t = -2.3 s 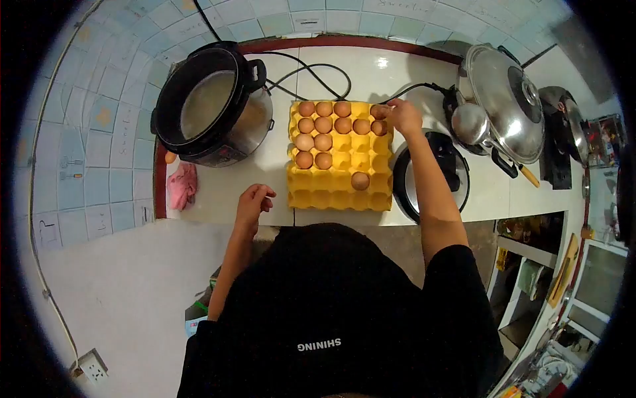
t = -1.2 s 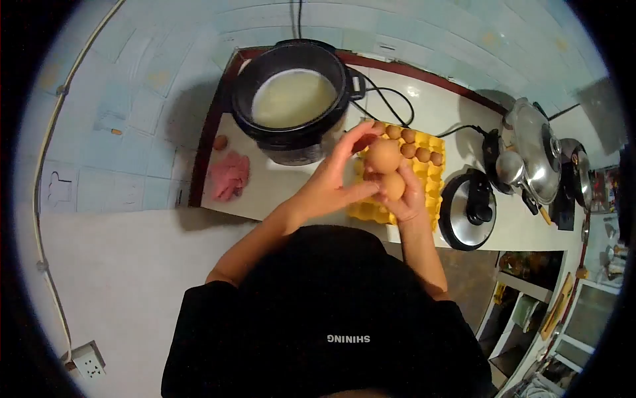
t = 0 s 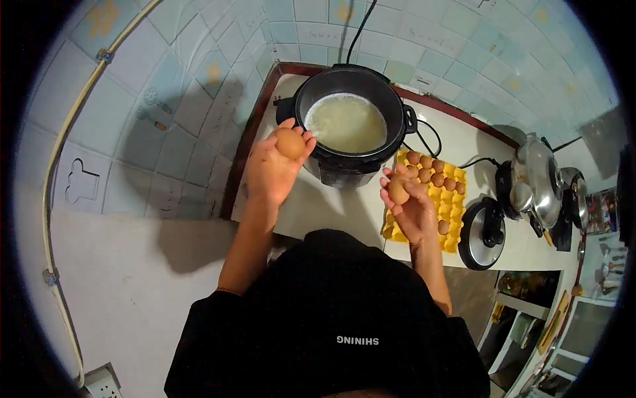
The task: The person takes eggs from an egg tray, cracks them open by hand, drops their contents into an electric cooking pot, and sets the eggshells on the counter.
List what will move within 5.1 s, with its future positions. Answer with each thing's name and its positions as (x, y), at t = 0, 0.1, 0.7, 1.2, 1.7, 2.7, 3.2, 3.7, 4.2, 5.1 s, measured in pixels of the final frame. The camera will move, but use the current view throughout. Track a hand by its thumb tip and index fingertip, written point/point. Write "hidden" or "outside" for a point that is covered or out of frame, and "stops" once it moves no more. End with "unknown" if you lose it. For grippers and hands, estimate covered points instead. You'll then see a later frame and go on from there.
brown egg: (290, 143) (290, 138) (262, 137) hidden hidden (262, 157) (264, 164) (267, 165) (269, 167) (318, 108)
brown egg: (399, 189) (414, 181) (432, 171) hidden hidden (400, 217) (388, 213) (383, 212) (382, 212) (399, 119)
left hand: (271, 129)/(291, 123) (278, 128)/(290, 120) (257, 118)/(265, 120) (289, 206)/(298, 208) (285, 244)/(306, 226) (248, 148)/(273, 147) (252, 155)/(274, 153) (257, 156)/(277, 155) (258, 158)/(278, 157) (300, 96)/(326, 97)
right hand: (415, 179)/(400, 167) (426, 174)/(415, 160) (441, 157)/(431, 154) (396, 234)/(383, 227) (393, 248)/(382, 236) (414, 200)/(390, 212) (398, 202)/(382, 204) (387, 211)/(380, 205) (387, 210)/(378, 207) (401, 128)/(397, 102)

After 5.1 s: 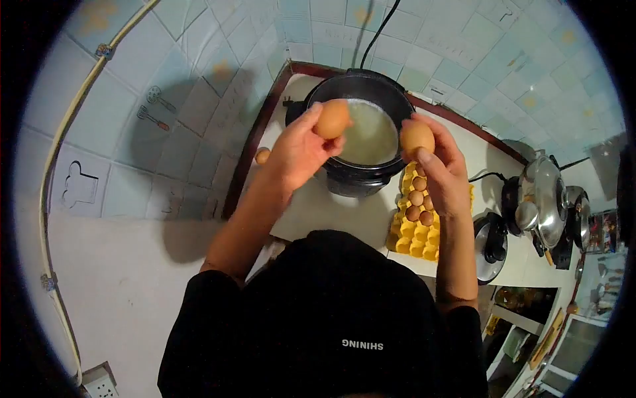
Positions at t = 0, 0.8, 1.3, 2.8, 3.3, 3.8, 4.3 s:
brown egg: (332, 118) (352, 130) (355, 130) (351, 95) (351, 114) (352, 110) (353, 109)
brown egg: (417, 139) (381, 133) (385, 126) (372, 74) (367, 99) (367, 94) (369, 92)
left hand: (314, 105)/(341, 107) (338, 114)/(355, 122) (341, 114)/(359, 120) (370, 79)/(372, 70) (365, 103)/(364, 100) stops
right hand: (420, 150)/(416, 120) (374, 148)/(393, 111) (388, 134)/(394, 104) (375, 82)/(376, 69) (370, 105)/(369, 94) (370, 99)/(370, 92) (371, 99)/(373, 88)

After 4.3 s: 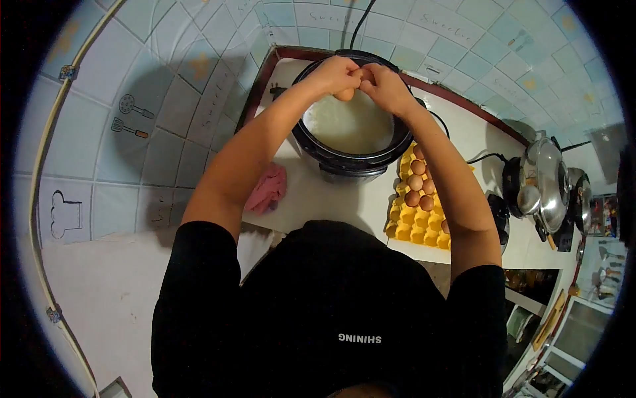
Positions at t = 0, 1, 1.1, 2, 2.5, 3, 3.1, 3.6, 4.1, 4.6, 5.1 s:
brown egg: (344, 94) (344, 94) (344, 95) (343, 96) (342, 97) (341, 98) (340, 100) hidden hidden hidden (262, 153)
brown egg: (360, 75) (360, 76) (360, 76) (358, 77) (358, 78) (356, 80) (356, 82) (357, 79) (358, 76) (359, 72) (328, 129)
left hand: (358, 81)/(352, 82) (356, 84)/(354, 79) (355, 84)/(355, 79) (354, 86)/(350, 85) (353, 85)/(348, 84) (352, 87)/(346, 87) (352, 86)/(346, 85) (352, 87)/(349, 84) (356, 83)/(352, 79) (359, 83)/(362, 63) (265, 151)/(260, 146)
right hand: (363, 83)/(364, 70) (360, 83)/(362, 72) (361, 83)/(362, 72) (359, 87)/(359, 75) (358, 89)/(357, 76) (363, 94)/(359, 77) (365, 95)/(360, 77) (369, 92)/(362, 79) (370, 89)/(366, 73) (367, 85)/(373, 50) (470, 157)/(473, 152)

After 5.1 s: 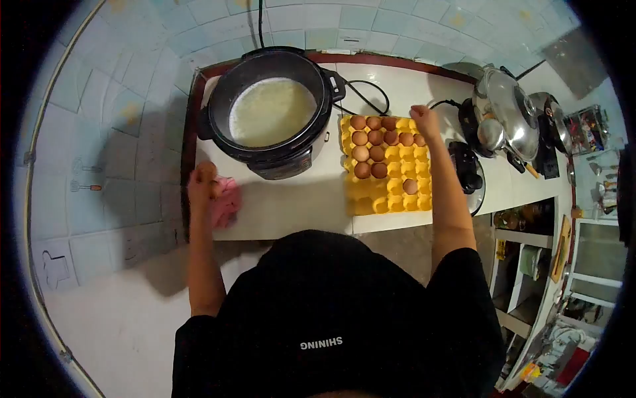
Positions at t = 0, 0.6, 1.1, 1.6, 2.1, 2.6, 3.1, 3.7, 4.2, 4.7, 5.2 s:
brown egg: (205, 172) (211, 158) (221, 135) (230, 129) (235, 121) (247, 122) (252, 131) hidden hidden hidden (177, 161)
brown egg: (249, 129) (251, 176) stops
brown egg: (389, 122) (388, 122) (331, 101) (254, 91) (253, 92) (264, 100) (268, 112) (273, 121) (267, 115) (258, 100) (167, 141)
left hand: (206, 169)/(202, 166) (226, 182)/(223, 177) (234, 126)/(235, 121) (212, 113)/(232, 104) (244, 100)/(244, 79) (256, 113)/(251, 114) (259, 126)/(256, 125) (260, 135)/(257, 127) (254, 128)/(251, 124) (252, 112)/(251, 94) (171, 142)/(169, 134)
right hand: (410, 111)/(413, 105) (390, 120)/(394, 115) (340, 91)/(330, 82) (258, 92)/(259, 74) (251, 71)/(252, 86) (261, 109)/(266, 98) (266, 122)/(266, 112) (279, 130)/(276, 124) (275, 122)/(271, 115) (258, 114)/(251, 92) (431, 76)/(423, 63)

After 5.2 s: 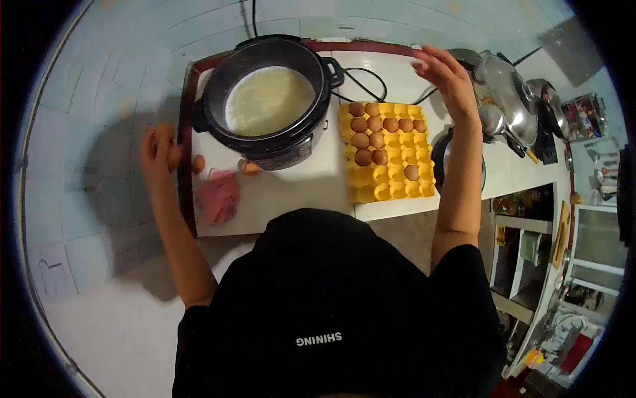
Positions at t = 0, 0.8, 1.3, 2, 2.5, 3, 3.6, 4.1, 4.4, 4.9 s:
brown egg: (173, 156) (182, 170) (217, 100) (245, 96) (225, 105) (235, 200) (216, 105) (229, 96) (237, 96) (237, 99)
brown egg: (162, 135) (229, 162) stops
brown egg: (405, 124) (400, 119) (354, 94) (220, 82) (230, 72) (246, 75) (223, 82) (237, 73) (248, 76) (246, 78)
left hand: (166, 136)/(164, 129) (168, 163)/(180, 155) (197, 89)/(226, 83) (231, 81)/(247, 73) (208, 73)/(230, 74) (219, 153)/(242, 151) (224, 79)/(230, 68) (236, 81)/(238, 75) (243, 86)/(237, 88) (244, 87)/(237, 91)
right hand: (434, 59)/(424, 47) (406, 126)/(404, 119) (378, 95)/(360, 84) (245, 90)/(243, 48) (258, 48)/(254, 64) (282, 47)/(264, 75) (232, 62)/(236, 76) (240, 79)/(244, 69) (250, 82)/(252, 74) (242, 87)/(239, 77)

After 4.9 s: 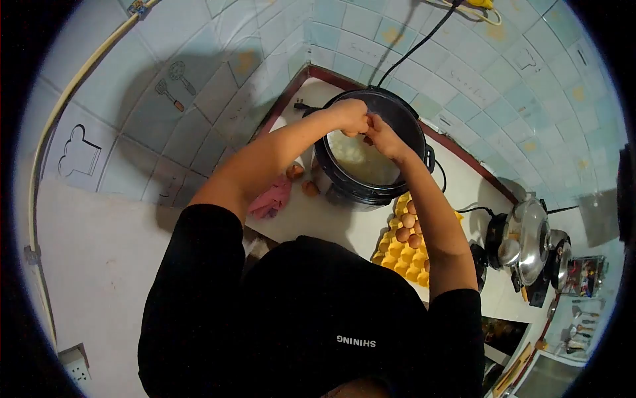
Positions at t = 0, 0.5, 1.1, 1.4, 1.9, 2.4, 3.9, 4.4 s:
brown egg: (349, 132) hidden hidden hidden (347, 125) (277, 148) (284, 129) (349, 138)
brown egg: (369, 122) hidden hidden hidden hidden hidden (306, 160) (306, 160)
left hand: (360, 127)/(353, 126) (352, 128)/(354, 124) (356, 120)/(357, 118) (356, 116)/(356, 114) (354, 140)/(360, 115) (283, 149)/(283, 146) (283, 110)/(298, 107) (345, 120)/(366, 130)
right hand: (361, 127)/(360, 115) (358, 136)/(353, 125) (366, 129)/(370, 122) (378, 132)/(382, 123) (416, 145)/(422, 121) (444, 269)/(449, 264) (436, 225)/(439, 216) (448, 220)/(451, 219)

